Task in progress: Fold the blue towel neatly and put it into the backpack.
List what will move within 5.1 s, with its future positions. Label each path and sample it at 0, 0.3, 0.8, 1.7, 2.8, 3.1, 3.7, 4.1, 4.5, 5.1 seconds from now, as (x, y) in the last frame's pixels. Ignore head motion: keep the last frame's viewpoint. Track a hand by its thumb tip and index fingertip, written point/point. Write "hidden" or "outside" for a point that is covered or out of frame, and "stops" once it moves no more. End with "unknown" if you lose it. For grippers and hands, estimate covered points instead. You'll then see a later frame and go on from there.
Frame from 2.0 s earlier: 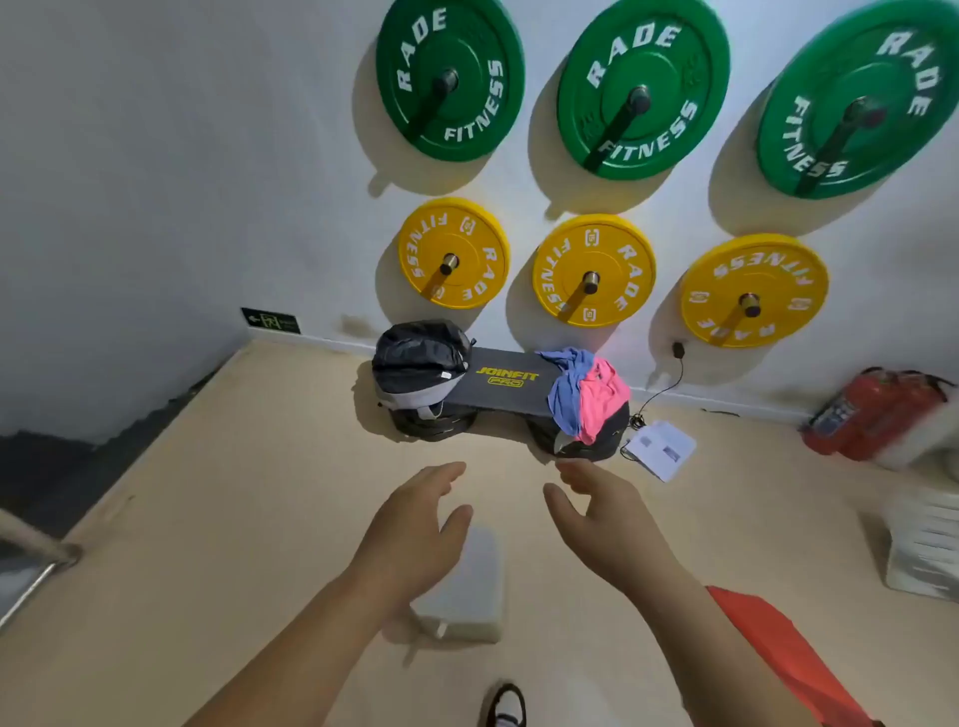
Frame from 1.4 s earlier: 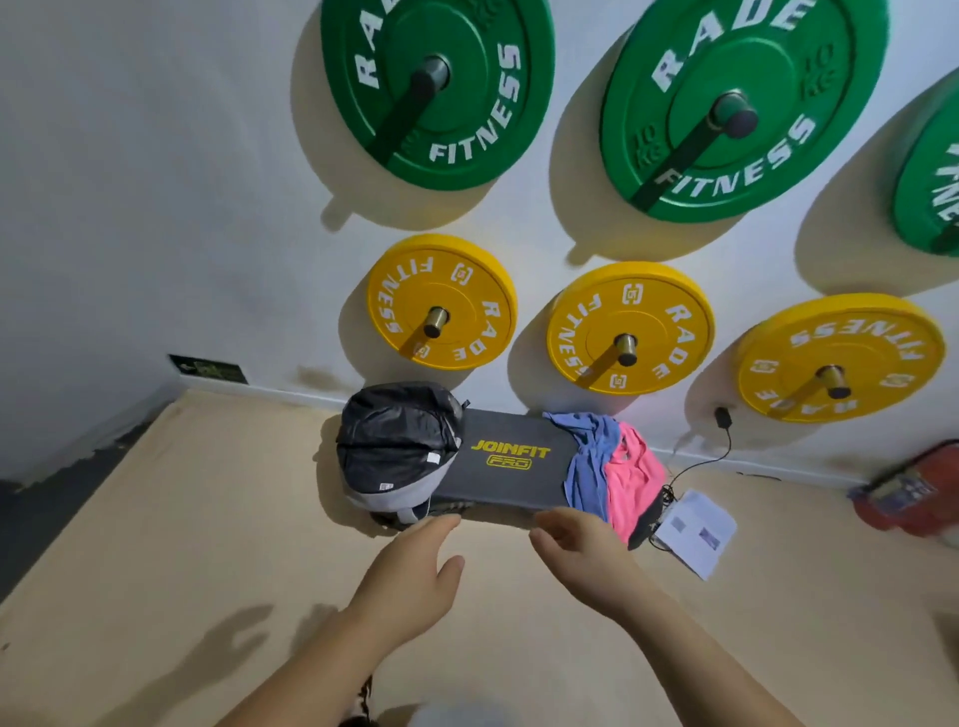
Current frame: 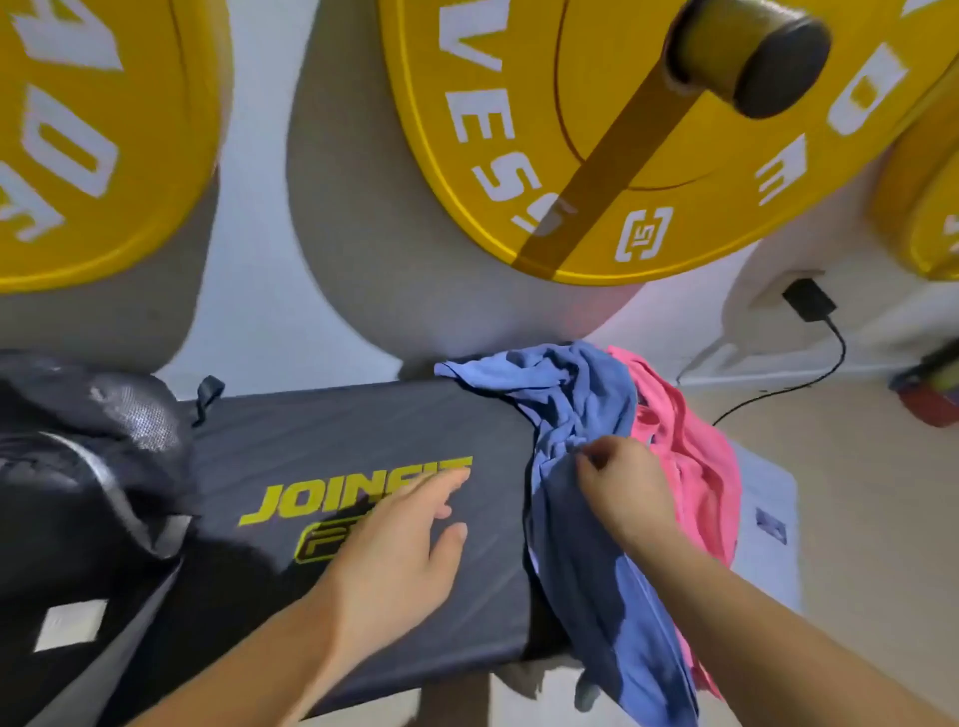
blue towel: (592, 540) (595, 540) (485, 598) outside (386, 717) (433, 636) (389, 718) outside outside outside
left hand: (460, 521)/(469, 464) (447, 520)/(459, 451) (481, 660)/(514, 640) outside (358, 718)/(339, 699) (282, 610)/(296, 626) (331, 646)/outside (357, 686)/(423, 695) (337, 682)/(403, 705) (336, 697)/(369, 689)
right hand: (591, 459)/(602, 482) (575, 422)/(583, 446) unknown

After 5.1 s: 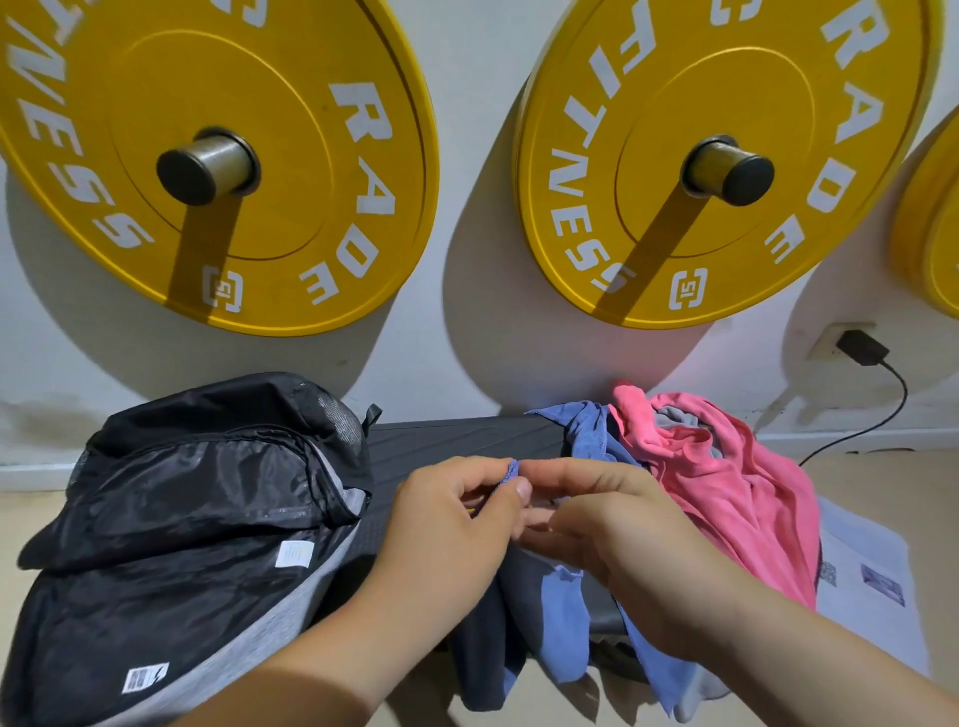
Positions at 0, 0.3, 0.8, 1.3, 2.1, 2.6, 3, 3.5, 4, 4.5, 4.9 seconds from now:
blue towel: (520, 600) (521, 582) (480, 571) (508, 509) (481, 494) (478, 479) (472, 583) (477, 586) (492, 580) stops
left hand: (521, 482)/(539, 477) (520, 449)/(539, 460) (411, 386)/(433, 395) (343, 393)/(365, 395) (333, 368)/(348, 372) (345, 505)/(358, 512) (339, 605)/(343, 618) (347, 556)/(352, 566) (462, 564)/(459, 557) stops
right hand: (540, 535)/(495, 490) (543, 516)/(521, 467) (577, 552)/(600, 552) (641, 446)/(631, 454) (635, 389)/(631, 397) (612, 498)/(613, 502) (633, 620)/(626, 617) (595, 552)/(596, 557) (571, 512)/(567, 504) (569, 490)/(565, 493) (578, 505)/(572, 498)

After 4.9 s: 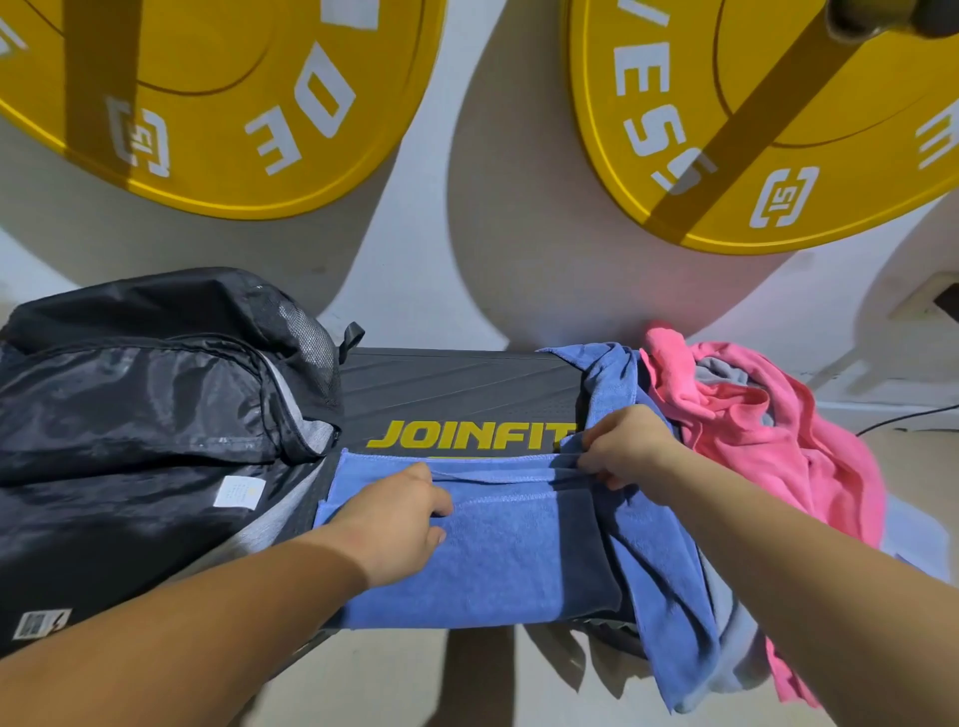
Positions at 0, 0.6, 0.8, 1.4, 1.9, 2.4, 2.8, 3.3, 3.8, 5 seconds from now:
blue towel: (477, 543) (478, 541) (478, 542) (461, 544) (457, 540) (463, 522) (466, 519) (455, 453) (472, 453) (459, 465)
left hand: (440, 525)/(443, 521) (437, 530)/(443, 510) (439, 530)/(442, 511) (371, 516)/(374, 499) (353, 497)/(350, 491) (362, 478)/(369, 450) (354, 472)/(353, 456) (417, 320)/(426, 310) (444, 511)/(431, 469) (387, 558)/(421, 545)
right hand: (591, 466)/(584, 456) (606, 448)/(575, 436) (586, 453)/(572, 450) (548, 512)/(545, 496) (559, 486)/(553, 470) (549, 465)/(545, 453) (548, 457)/(561, 458) (522, 501)/(526, 512) (534, 517)/(561, 544) (478, 572)/(491, 560)

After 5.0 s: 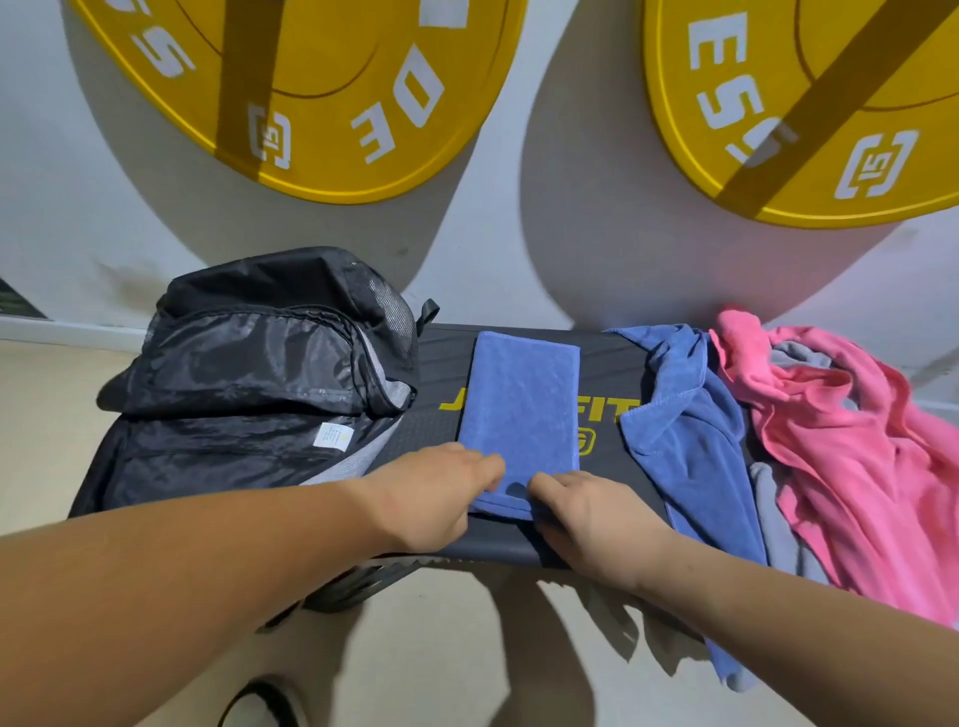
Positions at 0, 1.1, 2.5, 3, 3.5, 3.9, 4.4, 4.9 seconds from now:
blue towel: (521, 423) (519, 423) (512, 428) (507, 439) (509, 430) (509, 425) (505, 451) (501, 444)
left hand: (455, 498)/(484, 490) (458, 505)/(466, 507) (456, 497)/(477, 487) (464, 492)/(479, 490) (459, 472)/(472, 469) (464, 469)/(489, 445) (461, 461)/(460, 451) (473, 484)/(483, 459)
right hand: (535, 520)/(548, 509) (568, 518)/(561, 510) (541, 517)/(550, 495) (548, 485)/(532, 472) (555, 452)/(552, 451) (551, 486)/(563, 461) (545, 445)/(563, 461) (539, 493)/(544, 448)

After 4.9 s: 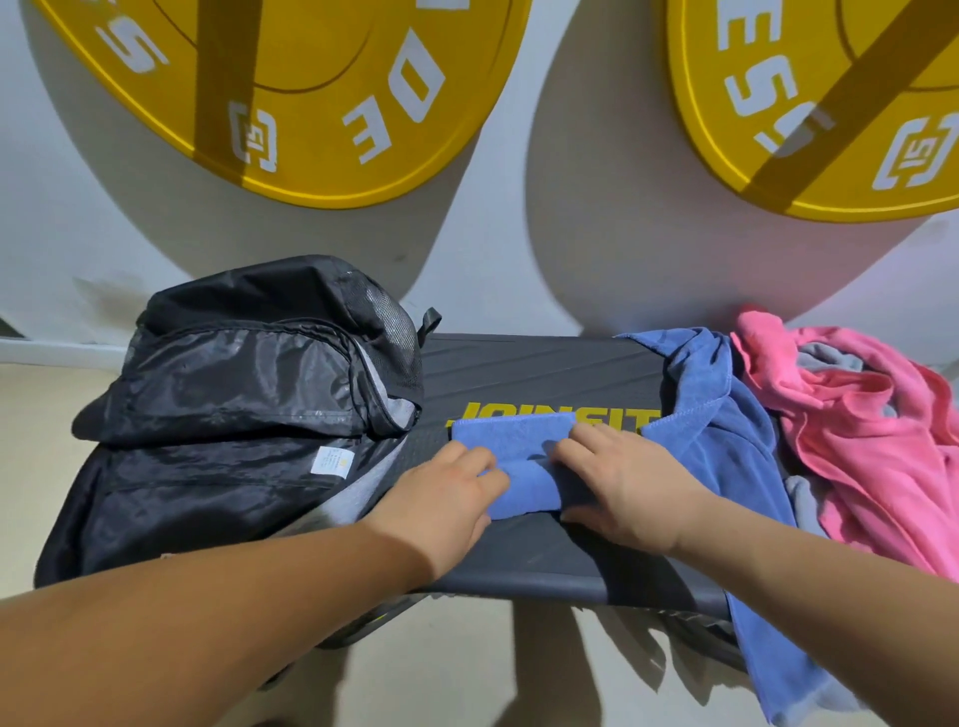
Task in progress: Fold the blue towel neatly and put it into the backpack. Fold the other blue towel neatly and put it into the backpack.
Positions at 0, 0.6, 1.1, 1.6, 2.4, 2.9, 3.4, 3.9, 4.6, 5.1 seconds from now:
blue towel: (517, 465) (519, 471) (523, 486) (533, 500) (508, 485) (268, 481) (288, 490) (340, 455) (334, 441) (334, 441)
blue towel: (722, 457) (722, 457) (722, 457) (722, 457) (722, 457) (722, 457) (722, 457) (722, 457) (722, 457) (778, 510)
left hand: (489, 510)/(498, 482) (478, 445)/(481, 453) (499, 505)/(483, 476) (497, 537)/(489, 493) (470, 494)/(480, 478) (238, 514)/(260, 472) (260, 521)/(281, 476) (340, 434)/(329, 410) (574, 424)/(570, 443) (635, 488)/(635, 485)
right hand: (562, 518)/(565, 468) (549, 437)/(560, 443) (551, 469)/(561, 454) (566, 507)/(571, 474) (531, 496)/(521, 460) (354, 425)/(357, 391) (373, 417)/(373, 410) (350, 372)/(353, 376) (582, 424)/(593, 433) (697, 445)/(723, 416)

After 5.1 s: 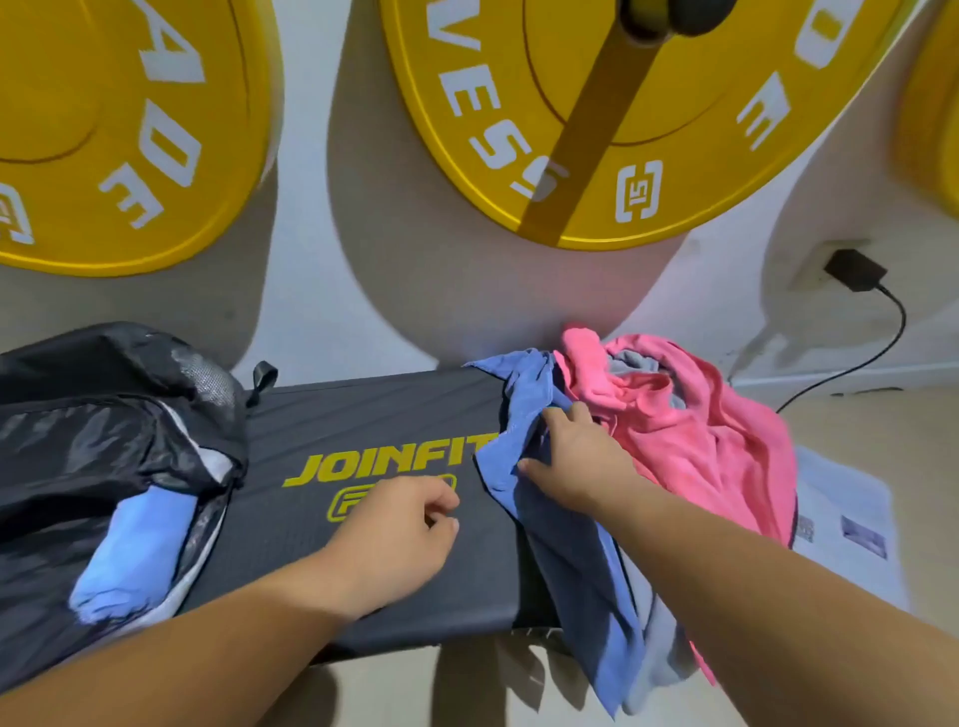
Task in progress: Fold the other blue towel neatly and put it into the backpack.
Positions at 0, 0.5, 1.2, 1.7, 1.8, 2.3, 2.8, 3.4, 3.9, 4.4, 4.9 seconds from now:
blue towel: (566, 517) (544, 511) (126, 649) (355, 669) (326, 635) (324, 574) (326, 653) (274, 619) (303, 597) (309, 639) (309, 640)
left hand: (451, 520)/(455, 515) (386, 520)/(406, 493) (230, 490)/(141, 479) (238, 564)/(177, 531) (242, 583)/(157, 548) (213, 462)/(192, 481) (246, 518)/(281, 525) (250, 427)/(261, 435) (248, 476)/(258, 459) (303, 481)/(301, 486) (314, 470)/(313, 478)
right hand: (523, 463)/(546, 431) (493, 428)/(498, 425) (215, 412)/(231, 398) (347, 503)/(425, 523) (379, 461)/(439, 485) (462, 421)/(475, 429) (369, 485)/(383, 502) (341, 569)/(362, 571) (394, 452)/(384, 505) (360, 445)/(364, 475) (352, 474)/(347, 437)

